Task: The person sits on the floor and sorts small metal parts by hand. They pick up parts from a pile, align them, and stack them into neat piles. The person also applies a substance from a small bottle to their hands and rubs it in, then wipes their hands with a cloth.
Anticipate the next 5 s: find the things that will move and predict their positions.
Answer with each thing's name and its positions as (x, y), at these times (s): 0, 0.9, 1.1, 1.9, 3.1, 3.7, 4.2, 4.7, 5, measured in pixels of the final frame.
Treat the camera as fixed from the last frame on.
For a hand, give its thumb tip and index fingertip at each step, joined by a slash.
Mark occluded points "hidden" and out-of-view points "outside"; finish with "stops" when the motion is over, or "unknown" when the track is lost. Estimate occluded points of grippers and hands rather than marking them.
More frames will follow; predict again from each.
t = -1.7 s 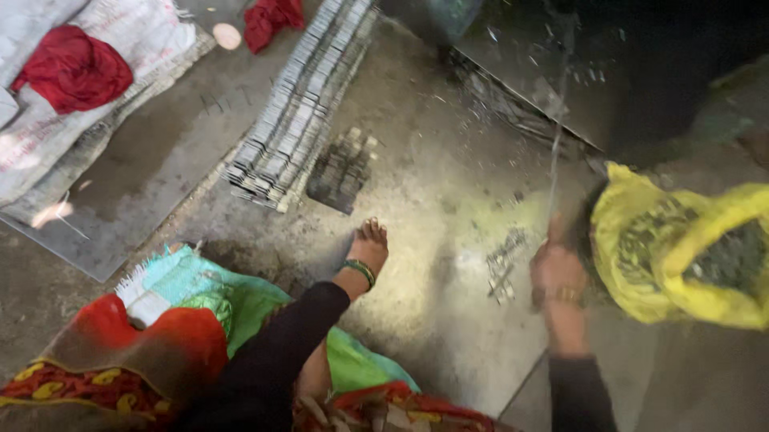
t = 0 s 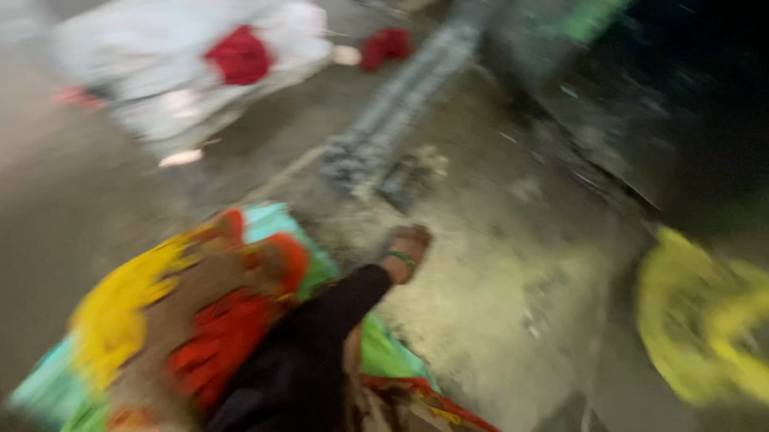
long twisted metal rod: (601, 324) (614, 125) (592, 205) (630, 334) (616, 300) (634, 147) (593, 249) (619, 318) (659, 186)
right hand: (620, 418)/(634, 390) (594, 178)/(608, 167) (572, 309)/(585, 278) outside outside/(597, 416) (610, 223)/(625, 194) (571, 359)/(587, 327) outside (631, 256)/(645, 233)

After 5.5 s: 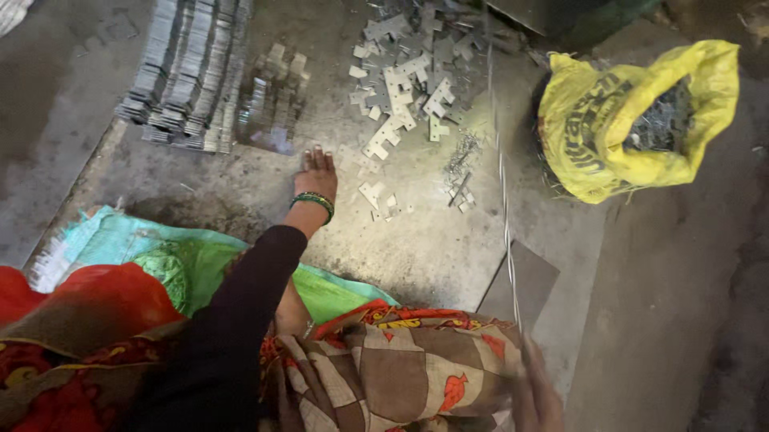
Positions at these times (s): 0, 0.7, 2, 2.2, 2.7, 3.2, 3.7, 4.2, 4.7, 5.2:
long twisted metal rod: (501, 186) (527, 178) (503, 184) (485, 131) hidden hidden hidden hidden hidden hidden
left hand: (328, 175)/(327, 148) (325, 178)/(327, 145) (334, 174)/(336, 169) (357, 164)/(358, 163) (404, 56)/(402, 44) (339, 89)/(330, 85) (369, 65)/(348, 64) (278, 8)/(246, 12) unknown
right hand: (526, 360)/(534, 326) (533, 318)/(543, 285) (555, 375)/(559, 345) (511, 283)/(516, 253) (395, 24)/outside (264, 22)/outside (325, 90)/(320, 65) (395, 182)/(391, 165) (407, 208)/(406, 192) (387, 177)/(387, 167)

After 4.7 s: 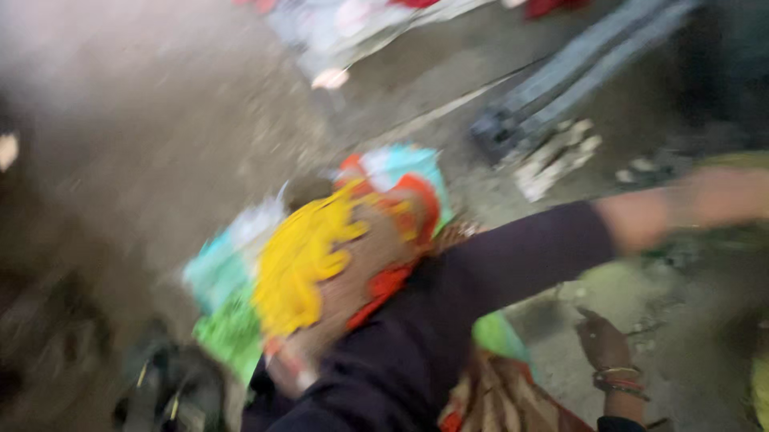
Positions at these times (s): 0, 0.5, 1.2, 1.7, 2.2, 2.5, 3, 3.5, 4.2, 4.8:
small stack of notched metal plates: hidden hidden hidden (547, 275) (541, 265) (528, 244) (535, 239) (543, 246) (544, 248) (553, 266)
notched metal hinge plate: (609, 249) (609, 249) (609, 249) (609, 249) (609, 249) (609, 249) (615, 247) (548, 247) hidden hidden
right hand: (582, 322)/(586, 308) (594, 286)/(595, 277) (578, 315)/(595, 305) (565, 303)/(586, 300) (586, 248)/(592, 240) (556, 248)/(577, 247) (608, 260)/(604, 244) (624, 245)/(632, 241) (673, 245)/(690, 262) (625, 236)/(632, 223)

